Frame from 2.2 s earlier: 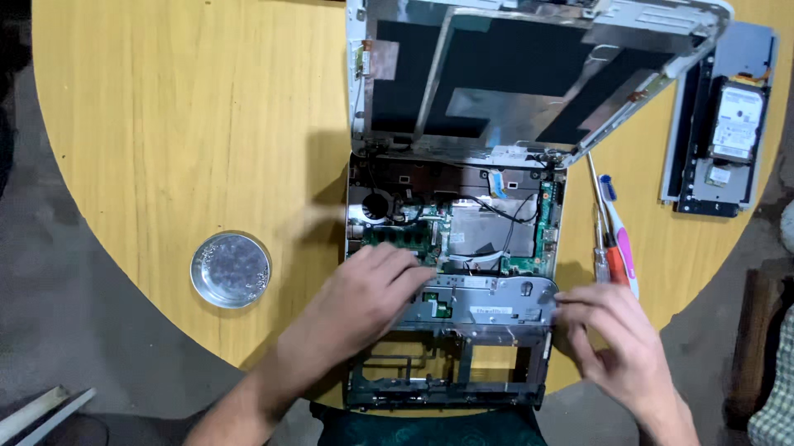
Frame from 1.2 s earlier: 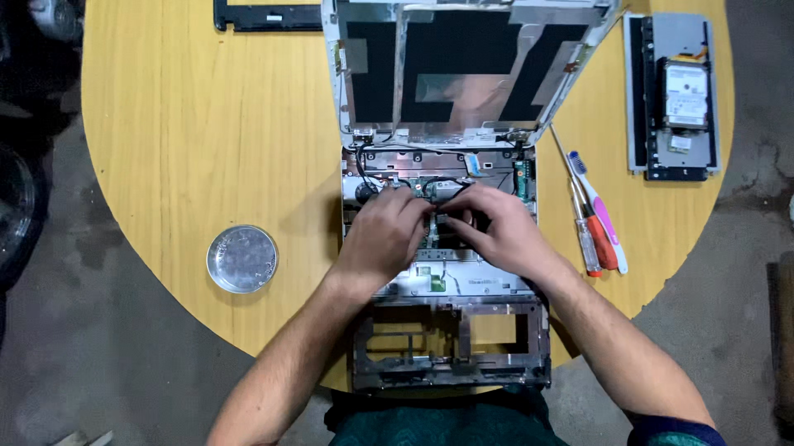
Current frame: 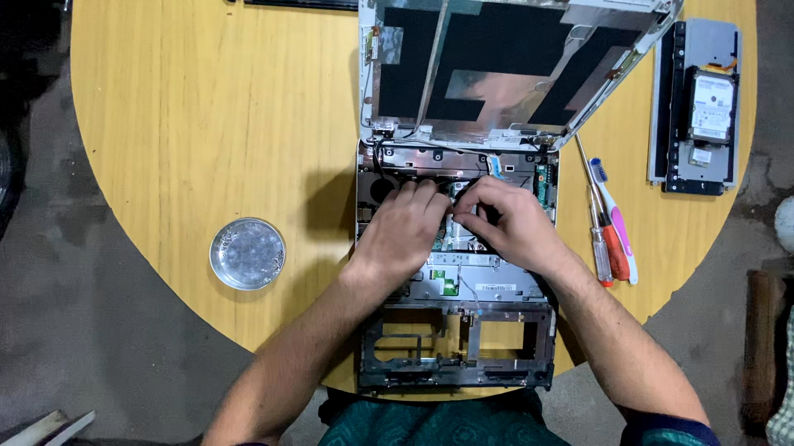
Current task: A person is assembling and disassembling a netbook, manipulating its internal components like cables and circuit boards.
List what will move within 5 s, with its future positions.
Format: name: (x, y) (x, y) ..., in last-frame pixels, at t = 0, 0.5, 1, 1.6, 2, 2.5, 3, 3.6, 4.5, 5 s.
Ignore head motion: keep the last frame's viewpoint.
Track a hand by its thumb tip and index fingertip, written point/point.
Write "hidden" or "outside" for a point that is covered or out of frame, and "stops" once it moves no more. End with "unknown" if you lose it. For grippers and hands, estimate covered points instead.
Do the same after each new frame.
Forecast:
thin white ribbon cable: (469, 287) (469, 287) (469, 287) (469, 287) (469, 287) (466, 288) (477, 276) (467, 271) stops
left hand: (429, 211)/(440, 207) (435, 213)/(440, 208) (433, 216)/(437, 210) (433, 217)/(442, 209) (436, 216)/(445, 207) (482, 302)/(487, 287) (476, 272)/(478, 275) (464, 260)/(468, 265) (463, 265)/(471, 264) (466, 257)/(472, 257)
right hand: (461, 216)/(458, 212) (462, 217)/(460, 211) (460, 217)/(458, 212) (493, 274)/(487, 269) (484, 290)/(488, 293) (472, 292)/(478, 287) (474, 278)/(478, 276) (475, 282)/(478, 278) (477, 275)/(474, 264) (476, 276)/(481, 260)

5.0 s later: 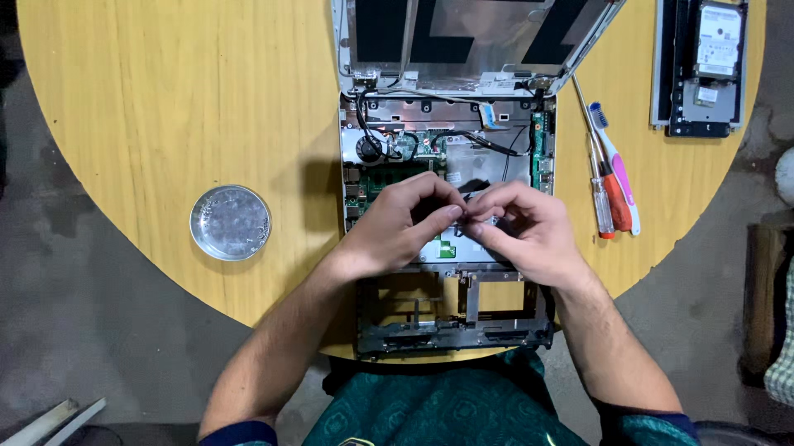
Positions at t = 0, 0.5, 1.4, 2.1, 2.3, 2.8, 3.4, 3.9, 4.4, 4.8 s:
left hand: (456, 207)/(464, 209) (455, 205)/(464, 209) (453, 205)/(465, 199) (456, 209)/(464, 205) (456, 209)/(464, 205) (455, 206)/(460, 205) (445, 196)/(452, 197) (450, 199)/(453, 195) (443, 192)/(453, 197) (441, 189)/(448, 190)
right hand: (469, 229)/(473, 211) (477, 220)/(468, 213) (461, 225)/(468, 215) (461, 224)/(466, 215) (463, 223)/(467, 212) (465, 220)/(466, 214) (460, 209)/(462, 200) (459, 202)/(457, 202) (450, 206)/(459, 200) (452, 209)/(453, 199)

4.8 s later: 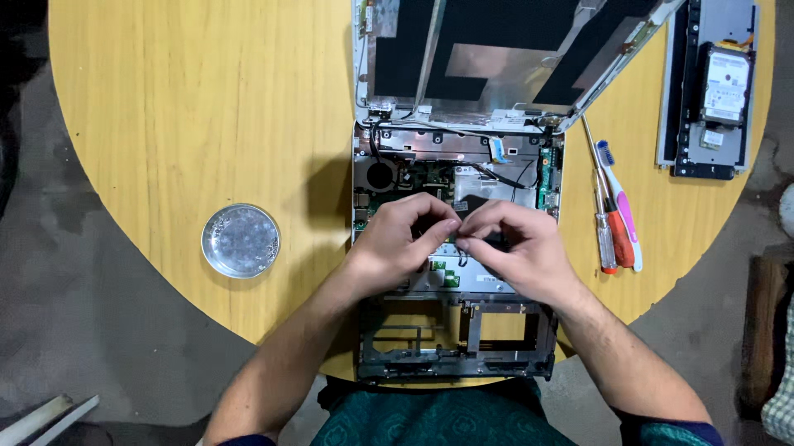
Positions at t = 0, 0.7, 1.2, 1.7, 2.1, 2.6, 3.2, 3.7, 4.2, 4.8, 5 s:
thin white ribbon cable: (462, 250) (458, 240) (462, 245) (467, 243) (466, 242) (464, 243) (455, 234) stops
left hand: (451, 221)/(457, 222) (438, 209)/(436, 206) (467, 230)/(457, 229) (461, 212)/(464, 209) (461, 209)/(466, 213) (460, 206)/(460, 213) (414, 167)/(413, 168) (415, 177)/(417, 178) stops
right hand: (461, 241)/(462, 232) (459, 217)/(454, 205) (473, 217)/(467, 209) (480, 218)/(501, 216) (482, 219)/(492, 215) (468, 223)/(465, 222) (463, 207)/(464, 209) stops

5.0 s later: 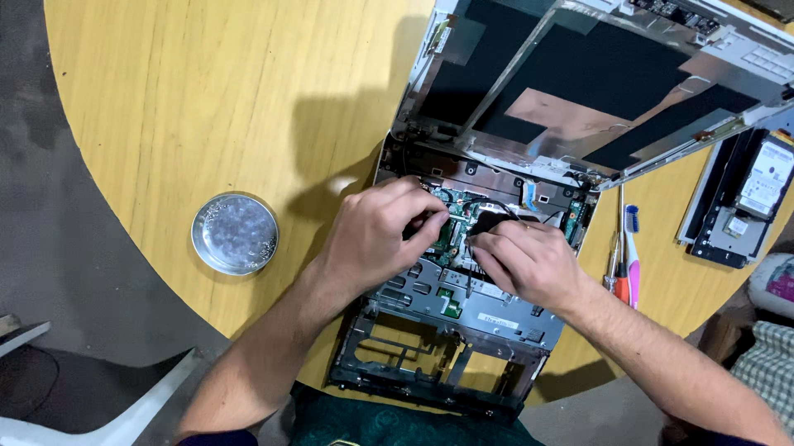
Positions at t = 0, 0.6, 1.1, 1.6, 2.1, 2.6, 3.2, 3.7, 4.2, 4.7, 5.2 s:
thin white ribbon cable: (469, 266) (468, 267) (469, 267) (469, 266) (469, 266) (469, 265) (470, 252) (471, 255) (479, 244) stops
left hand: (443, 217)/(442, 215) (443, 216)/(443, 215) (440, 220)/(441, 220) (442, 220)/(441, 221) (442, 220)/(440, 219) (444, 220)/(444, 220) (474, 270)/(456, 267) (469, 260)/(459, 262) (468, 254)/(459, 259) stops

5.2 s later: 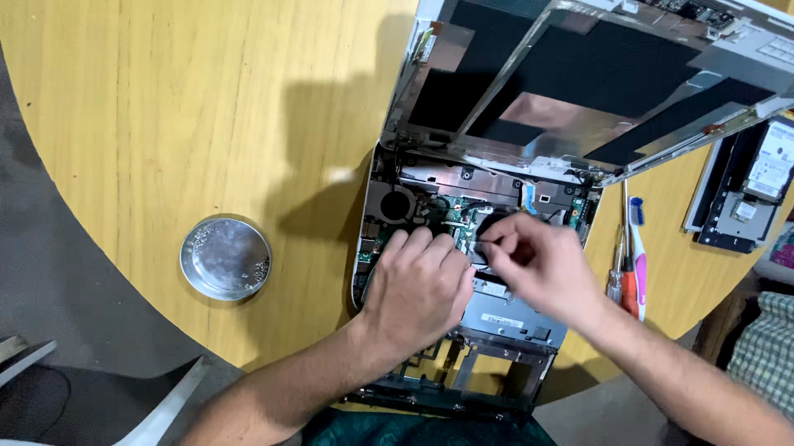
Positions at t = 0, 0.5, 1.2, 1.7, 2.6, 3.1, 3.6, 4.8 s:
thin white ribbon cable: (478, 251) (472, 259) (469, 260) (468, 270) (471, 269) (469, 267) (470, 266) (473, 256)
left hand: (468, 264)/(459, 268) (466, 266)/(459, 266) (466, 268)/(459, 272) (452, 241)/(454, 240) (460, 239)/(454, 238) (468, 234)/(462, 230) (458, 259)/(453, 249) (465, 259)/(462, 262)
right hand: (487, 253)/(485, 245) (484, 259)/(472, 255) (474, 254)/(480, 253) (474, 253)/(480, 253) (476, 254)/(483, 252) (478, 253)/(482, 251) (478, 253)/(480, 249) (482, 237)/(477, 237)

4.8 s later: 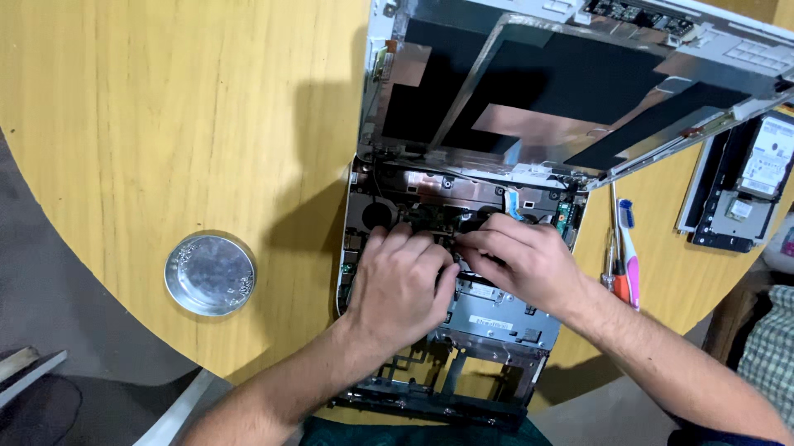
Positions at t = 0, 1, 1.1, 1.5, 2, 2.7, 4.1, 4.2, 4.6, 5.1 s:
right hand: (466, 244)/(461, 244) (464, 242)/(463, 247) (462, 243)/(463, 247) (460, 241)/(463, 246) (463, 246)/(471, 249) (461, 243)/(462, 246) (456, 247)/(461, 248) (461, 248)/(463, 251) (469, 248)/(463, 254) (467, 255)/(470, 259)

